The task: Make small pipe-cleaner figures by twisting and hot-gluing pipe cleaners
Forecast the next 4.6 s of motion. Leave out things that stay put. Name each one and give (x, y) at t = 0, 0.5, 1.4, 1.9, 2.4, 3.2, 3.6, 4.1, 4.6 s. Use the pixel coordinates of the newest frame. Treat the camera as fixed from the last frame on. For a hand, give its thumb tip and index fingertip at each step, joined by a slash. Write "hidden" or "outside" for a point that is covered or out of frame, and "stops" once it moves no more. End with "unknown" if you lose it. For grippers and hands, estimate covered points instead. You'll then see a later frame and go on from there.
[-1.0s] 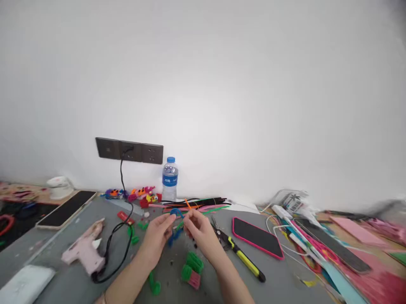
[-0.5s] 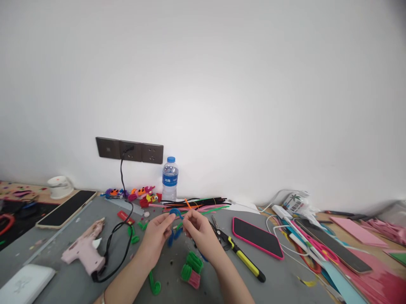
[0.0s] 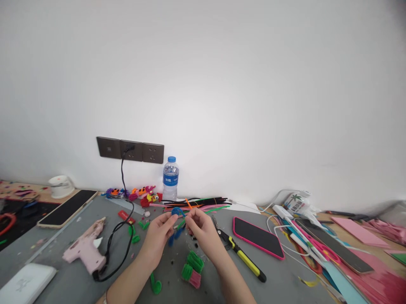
blue pipe cleaner with coiled end: (178, 212) (176, 211) (182, 212) (187, 206) (183, 211) (182, 213) (182, 213) (180, 213) (172, 206)
pink hot glue gun: (86, 249) (86, 249) (86, 249) (86, 249) (86, 249) (86, 249) (86, 249) (86, 249) (73, 250)
left hand: (179, 214)/(175, 223) (176, 213)/(171, 223) (180, 215)/(180, 219) (164, 207)/(163, 209) (180, 215)/(180, 217) (181, 215)/(179, 221) (181, 214)/(178, 221) (178, 214)/(177, 219) (170, 210)/(169, 211)
right hand: (185, 215)/(189, 223) (184, 217)/(188, 225) (188, 215)/(192, 222) (195, 211)/(198, 218) (191, 213)/(196, 220) (190, 219)/(194, 223) (189, 219)/(193, 223) (195, 210)/(196, 215) (78, 281)/(79, 275)

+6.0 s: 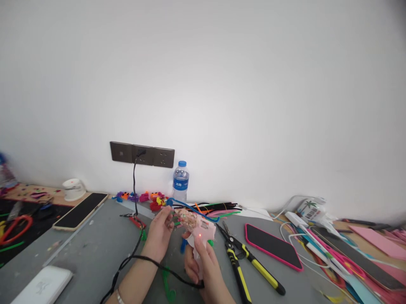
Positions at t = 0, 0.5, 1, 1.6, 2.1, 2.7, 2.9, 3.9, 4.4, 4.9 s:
blue pipe cleaner with coiled end: (170, 203) (176, 205) (178, 207) (178, 207) (178, 206) (177, 205) (177, 205) (179, 206) (172, 204) (178, 208)
pink hot glue gun: (199, 229) (203, 227) (206, 227) (206, 226) (206, 226) (204, 227) (204, 227) (207, 226) (202, 229) (111, 269)
left hand: (172, 208)/(169, 209) (177, 210)/(173, 211) (178, 211)/(175, 212) (178, 212)/(176, 212) (178, 211)/(175, 211) (177, 211)/(173, 211) (177, 210)/(173, 211) (178, 212)/(174, 211) (174, 209)/(169, 211) (176, 213)/(174, 216)
right hand: (198, 237)/(182, 237) (202, 233)/(187, 236) (201, 233)/(192, 239) (201, 233)/(193, 242) (201, 233)/(190, 240) (200, 234)/(189, 240) (200, 234)/(189, 240) (200, 234)/(191, 241) (198, 238)/(185, 240) (107, 300)/(131, 237)

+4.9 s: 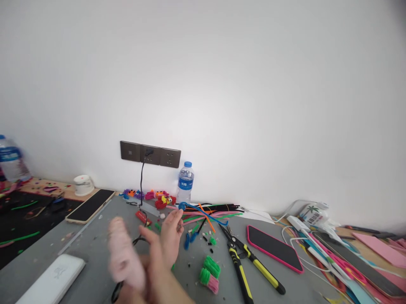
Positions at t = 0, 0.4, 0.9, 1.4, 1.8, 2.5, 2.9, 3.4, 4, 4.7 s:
pink hot glue gun: (125, 258) (105, 235) (107, 245) stops
left hand: (181, 211)/(180, 214) (185, 213)/(182, 216) (184, 210)/(186, 222) (186, 210)/(182, 219) (185, 209)/(180, 217) (183, 208)/(178, 218) (183, 208)/(179, 218) (183, 209)/(180, 217) (184, 209)/(176, 223) (183, 210)/(175, 223)
right hand: (123, 284)/(142, 230) (107, 258)/(118, 221) (181, 217)/(175, 205) (202, 216)/(200, 218) (196, 219)/(194, 221) (195, 217)/(194, 221) (193, 218)/(192, 221) (194, 217)/(191, 222) (190, 221)/(190, 224) (189, 225)/(189, 227)

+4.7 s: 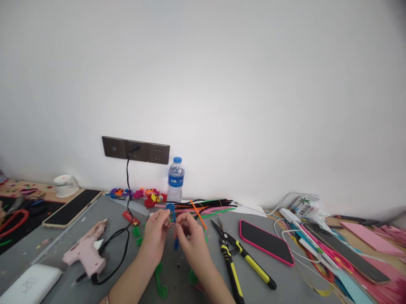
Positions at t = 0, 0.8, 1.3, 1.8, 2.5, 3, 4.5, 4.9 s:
blue pipe cleaner with coiled end: (171, 209) (172, 210) (172, 211) (174, 211) (176, 211) stops
left hand: (171, 209)/(163, 223) (172, 211)/(164, 225) (172, 211)/(164, 225) (174, 211)/(167, 225) (177, 212)/(170, 226) (177, 213)/(171, 227) stops

